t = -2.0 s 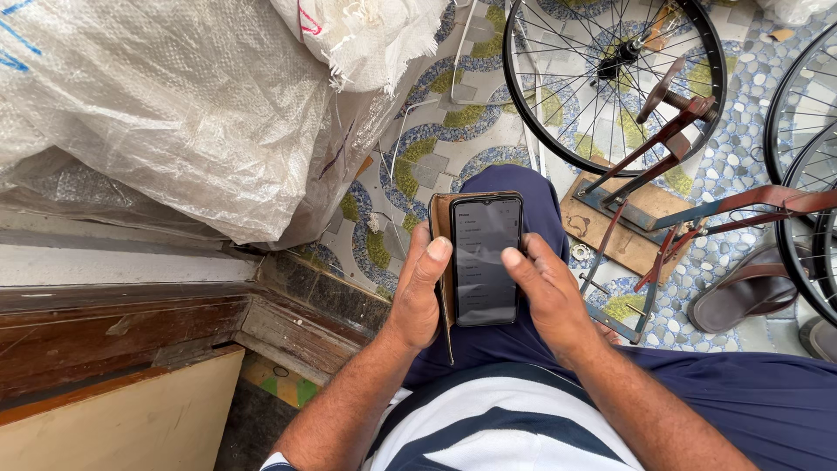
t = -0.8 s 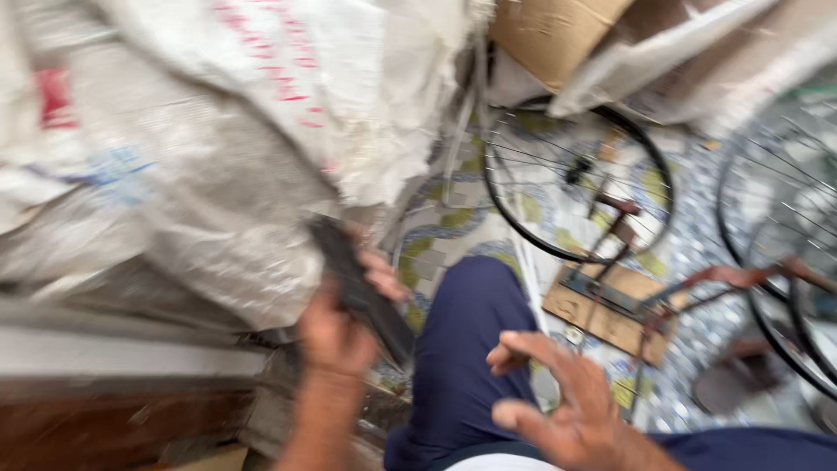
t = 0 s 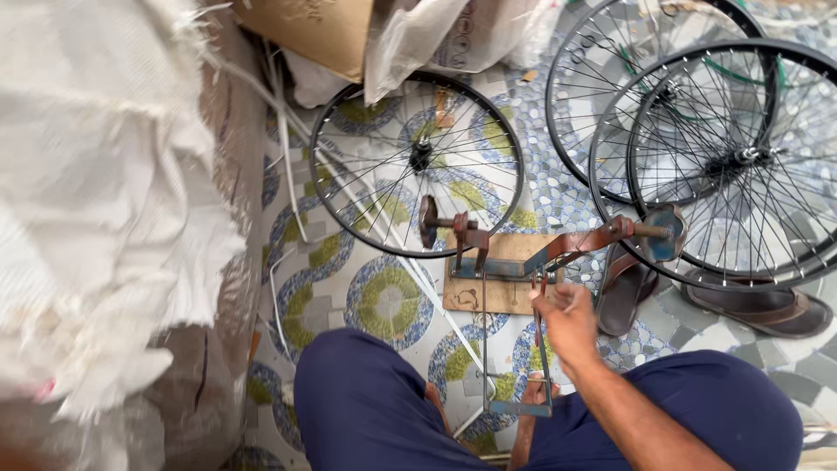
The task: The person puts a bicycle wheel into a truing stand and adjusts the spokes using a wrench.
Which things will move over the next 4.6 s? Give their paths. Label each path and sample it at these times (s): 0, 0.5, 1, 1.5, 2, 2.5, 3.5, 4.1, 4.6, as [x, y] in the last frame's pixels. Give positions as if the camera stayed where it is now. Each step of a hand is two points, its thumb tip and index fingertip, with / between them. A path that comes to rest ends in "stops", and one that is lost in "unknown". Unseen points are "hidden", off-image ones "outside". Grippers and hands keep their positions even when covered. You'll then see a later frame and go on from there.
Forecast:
black spoked bicycle wheel: [420, 157] [447, 131] [473, 99] hidden hidden [529, 297] [418, 247] [411, 245] [426, 257]
rusty metal truing stand with wooden base: [507, 268] [513, 268] [474, 270] [480, 411] [480, 411] [432, 328] [395, 299] [407, 289] [426, 300]
left hand: [219, 217]/[214, 228] [345, 197]/[342, 198] [309, 155]/[284, 141] [173, 298]/[117, 291] outside [379, 299]/[334, 260] [347, 267]/[322, 232] [358, 271]/[312, 234] [349, 294]/[314, 228]
right hand: [535, 293]/[554, 286] [527, 299]/[540, 289] [498, 292]/[508, 275] [503, 312]/[524, 273] unknown

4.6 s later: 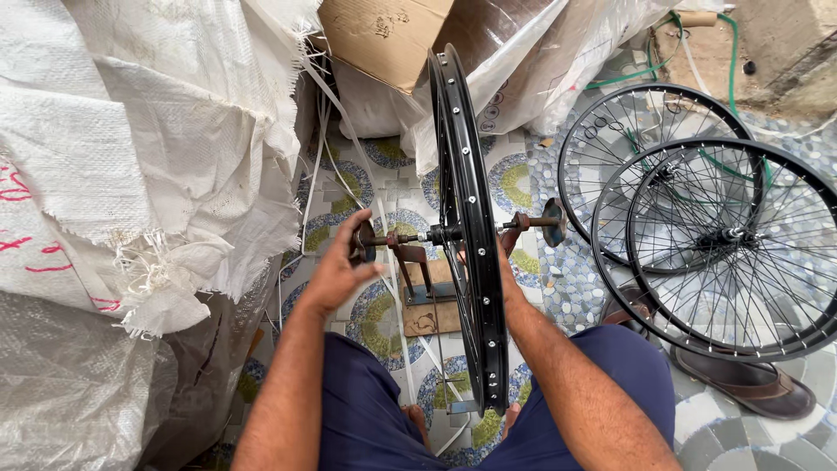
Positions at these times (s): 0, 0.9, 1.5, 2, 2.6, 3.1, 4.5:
rusty metal truing stand with wooden base: [445, 290] [441, 276] [460, 271] [459, 275] [463, 273] [459, 274] [467, 285]
left hand: [384, 271]/[364, 216] [455, 227]/[429, 163] [453, 223]/[445, 199] [455, 231]/[442, 201] [446, 229]/[438, 202] [454, 229]/[439, 213] [469, 224]/[467, 201]
right hand: [471, 246]/[468, 246] [470, 244]/[460, 248] [537, 241]/[537, 227] [566, 206]/[554, 202] [559, 222]/[547, 191] [574, 222]/[552, 213] [524, 271]/[554, 240]

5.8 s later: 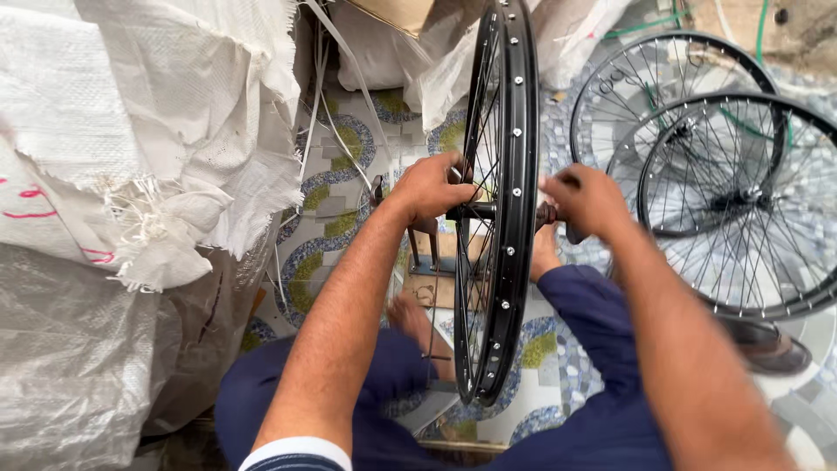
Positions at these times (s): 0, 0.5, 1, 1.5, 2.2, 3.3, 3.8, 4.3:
rusty metal truing stand with wooden base: [455, 266] [464, 253] [463, 238] [464, 250] [467, 241] [465, 243] [462, 255] [462, 254]
left hand: [471, 195]/[465, 174] [423, 172]/[406, 173] [422, 173]/[404, 151] [426, 166]/[403, 156] [419, 158]/[396, 149] [405, 145]/[394, 142] [415, 171]/[394, 173] [420, 170]/[400, 175]
right hand: [544, 185]/[555, 188] [547, 178]/[564, 181] [560, 184]/[573, 172] [549, 184]/[567, 183] [551, 176]/[576, 180] [558, 190]/[573, 187] [544, 173]/[567, 187] [548, 181]/[568, 204]

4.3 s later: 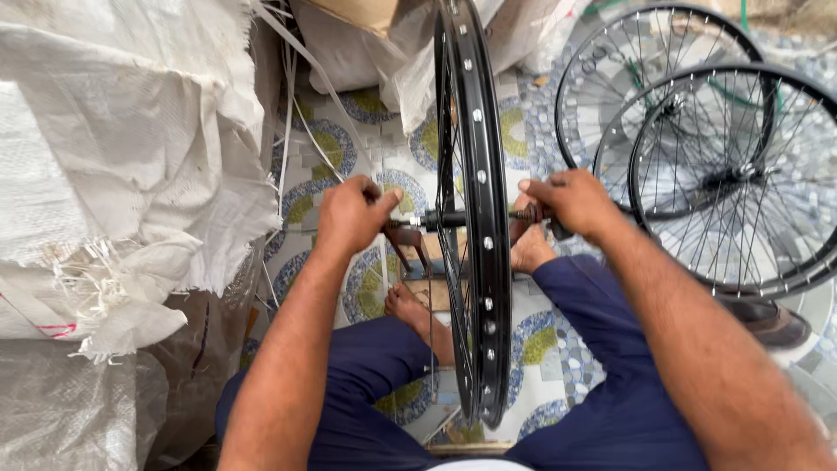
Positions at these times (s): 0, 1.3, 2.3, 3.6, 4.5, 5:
left hand: [393, 187]/[373, 193] [415, 231]/[410, 193] [410, 216]/[402, 183] [476, 416]/[458, 377] [459, 401]/[458, 374] [461, 402]/[457, 379]
right hand: [527, 185]/[549, 207] [507, 231]/[509, 195] [507, 242]/[527, 221] [500, 215]/[505, 203] [485, 217]/[524, 216] [495, 216]/[507, 210]

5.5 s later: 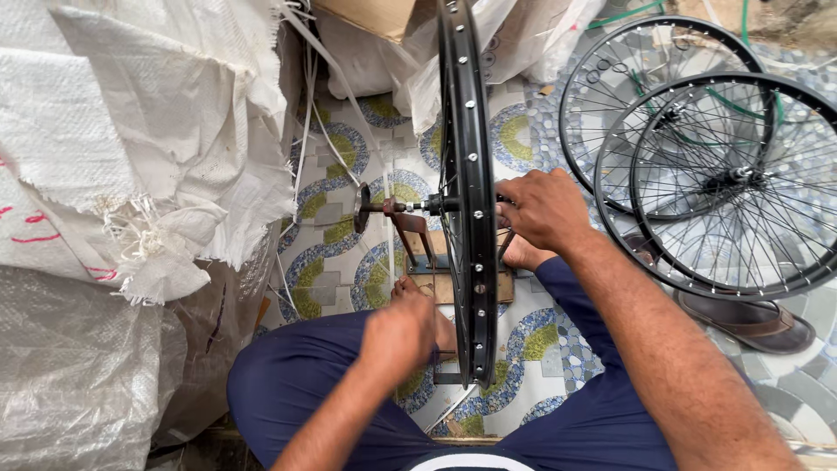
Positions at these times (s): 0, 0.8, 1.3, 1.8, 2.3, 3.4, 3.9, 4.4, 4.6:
rusty metal truing stand with wooden base: [451, 263] [455, 248] [455, 248] [458, 241] [470, 239] [457, 247] [459, 247] stops
left hand: [428, 321]/[421, 297] [457, 319]/[434, 297] [457, 315]/[434, 306] [461, 321]/[445, 312] [470, 317]/[470, 317] [462, 326]/[449, 317] [462, 323]/[448, 320] [454, 319]/[446, 313] [450, 320]/[448, 316]
right hand: [496, 207]/[498, 195] [500, 334]/[494, 335] [502, 335]/[500, 337] [492, 324]/[490, 313] [472, 324]/[482, 329] [482, 329]/[480, 336] [478, 326]/[482, 338] [482, 304]/[481, 328] [484, 304]/[481, 328]

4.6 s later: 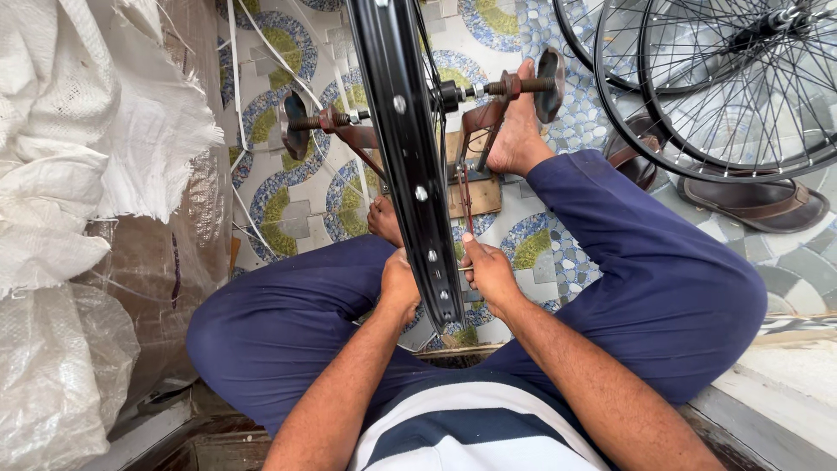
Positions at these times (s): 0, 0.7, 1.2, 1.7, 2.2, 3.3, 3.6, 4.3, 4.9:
rusty metal truing stand with wooden base: [438, 173] [440, 177] [441, 174] [447, 176] [445, 175] [381, 191] stops
small round silver spoke wrench: hidden hidden hidden hidden hidden [483, 255] [483, 250] [447, 267] [481, 298]
left hand: [431, 260]/[430, 255] [404, 256]/[392, 234] [384, 233]/[387, 190] [451, 357]/[439, 286] [446, 340]/[444, 326] [425, 233]/[421, 212] [430, 233]/[433, 221] [434, 240]/[435, 228] [453, 269]/[436, 256]
right hand: [468, 239]/[467, 264] [485, 177]/[482, 181] [481, 181]/[484, 190] [473, 272]/[470, 256] [490, 256]/[482, 251] [477, 258]/[473, 244] [478, 253]/[472, 240] [445, 268]/[445, 255] [462, 309]/[464, 286]

